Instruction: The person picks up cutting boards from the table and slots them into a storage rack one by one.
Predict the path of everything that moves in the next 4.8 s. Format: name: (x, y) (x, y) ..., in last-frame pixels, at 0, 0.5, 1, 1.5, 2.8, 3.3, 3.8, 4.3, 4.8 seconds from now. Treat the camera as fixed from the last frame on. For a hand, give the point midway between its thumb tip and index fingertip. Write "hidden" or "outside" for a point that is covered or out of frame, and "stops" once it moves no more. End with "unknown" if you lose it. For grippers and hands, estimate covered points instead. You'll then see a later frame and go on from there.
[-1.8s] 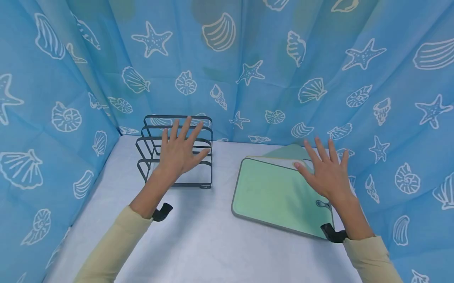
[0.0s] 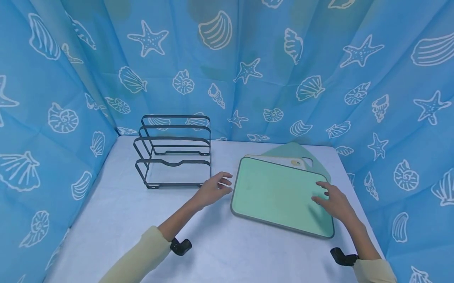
large green cutting board with gray rim: (282, 195) (282, 195) (281, 195) (282, 195) (280, 195) (284, 185) (284, 173) (277, 157) (259, 142)
left hand: (236, 180) (239, 181) (239, 181) (240, 179) (238, 176) (238, 165) (233, 153) (219, 141) (198, 131)
right hand: (314, 188) (322, 195) (325, 198) (326, 199) (327, 202) (335, 195) (339, 185) (335, 169) (319, 153)

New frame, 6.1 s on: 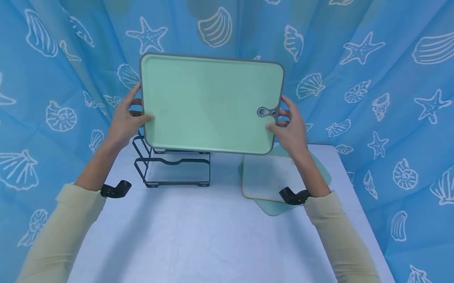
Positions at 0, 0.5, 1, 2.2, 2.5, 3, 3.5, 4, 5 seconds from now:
large green cutting board with gray rim: (211, 105) (194, 93) (186, 87) (175, 77) (175, 78) (175, 80) (175, 83) (175, 86) (175, 97)
left hand: (155, 100) (140, 91) (135, 83) (125, 75) (125, 76) (125, 79) (127, 82) (127, 84) (130, 95)
right hand: (276, 111) (260, 99) (250, 94) (239, 84) (238, 86) (237, 86) (236, 90) (235, 93) (234, 100)

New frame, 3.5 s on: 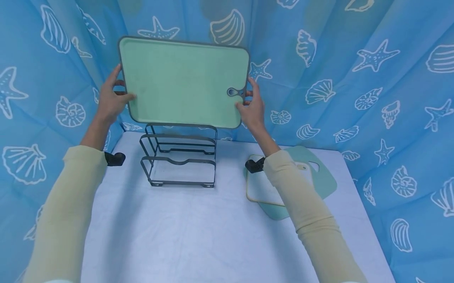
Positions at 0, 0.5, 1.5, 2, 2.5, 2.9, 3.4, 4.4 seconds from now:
large green cutting board with gray rim: (184, 83) (184, 87) (184, 97) (184, 99) (182, 103) (181, 109) (181, 114) (181, 124)
left hand: (137, 80) (137, 83) (139, 94) (139, 96) (137, 100) (136, 105) (137, 111) (142, 121)
right hand: (245, 92) (244, 95) (243, 103) (242, 105) (240, 109) (238, 113) (238, 119) (236, 129)

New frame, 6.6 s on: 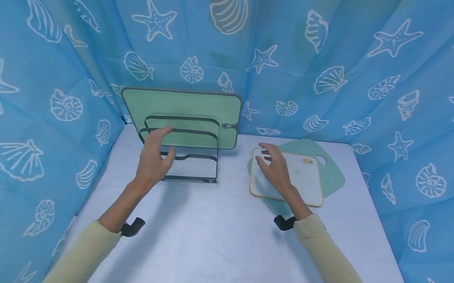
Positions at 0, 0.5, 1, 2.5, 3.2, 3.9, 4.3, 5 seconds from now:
left hand: (178, 138) (222, 159) (240, 175) (249, 165) (255, 167) stops
right hand: (260, 150) (279, 159) (296, 168) (321, 175) (318, 176) stops

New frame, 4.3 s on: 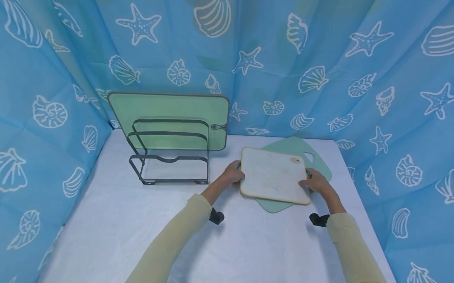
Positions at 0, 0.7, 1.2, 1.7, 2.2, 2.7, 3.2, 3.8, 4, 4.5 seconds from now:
white cutting board with yellow rim: (275, 175) (276, 174) (276, 173) (276, 171) (277, 165) (280, 160) (276, 151) (269, 142) (265, 139) (253, 133)
left hand: (245, 168) (246, 166) (245, 163) (245, 161) (243, 154) (242, 148) (235, 140) (222, 133) (217, 132) (203, 128)
right hand: (305, 174) (305, 175) (306, 176) (309, 174) (312, 170) (317, 164) (317, 156) (313, 147) (310, 144) (303, 137)

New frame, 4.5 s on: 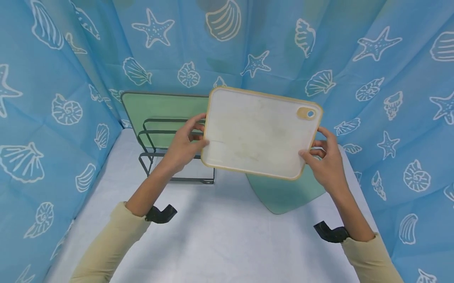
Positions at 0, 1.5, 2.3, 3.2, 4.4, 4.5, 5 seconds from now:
white cutting board with yellow rim: (261, 133) (211, 106) (188, 94) (180, 93) (179, 106) (179, 108) (179, 114)
left hand: (212, 128) (168, 107) (150, 96) (145, 96) (145, 106) (145, 107) (145, 111)
right hand: (309, 139) (263, 110) (240, 96) (230, 95) (227, 107) (226, 108) (225, 113)

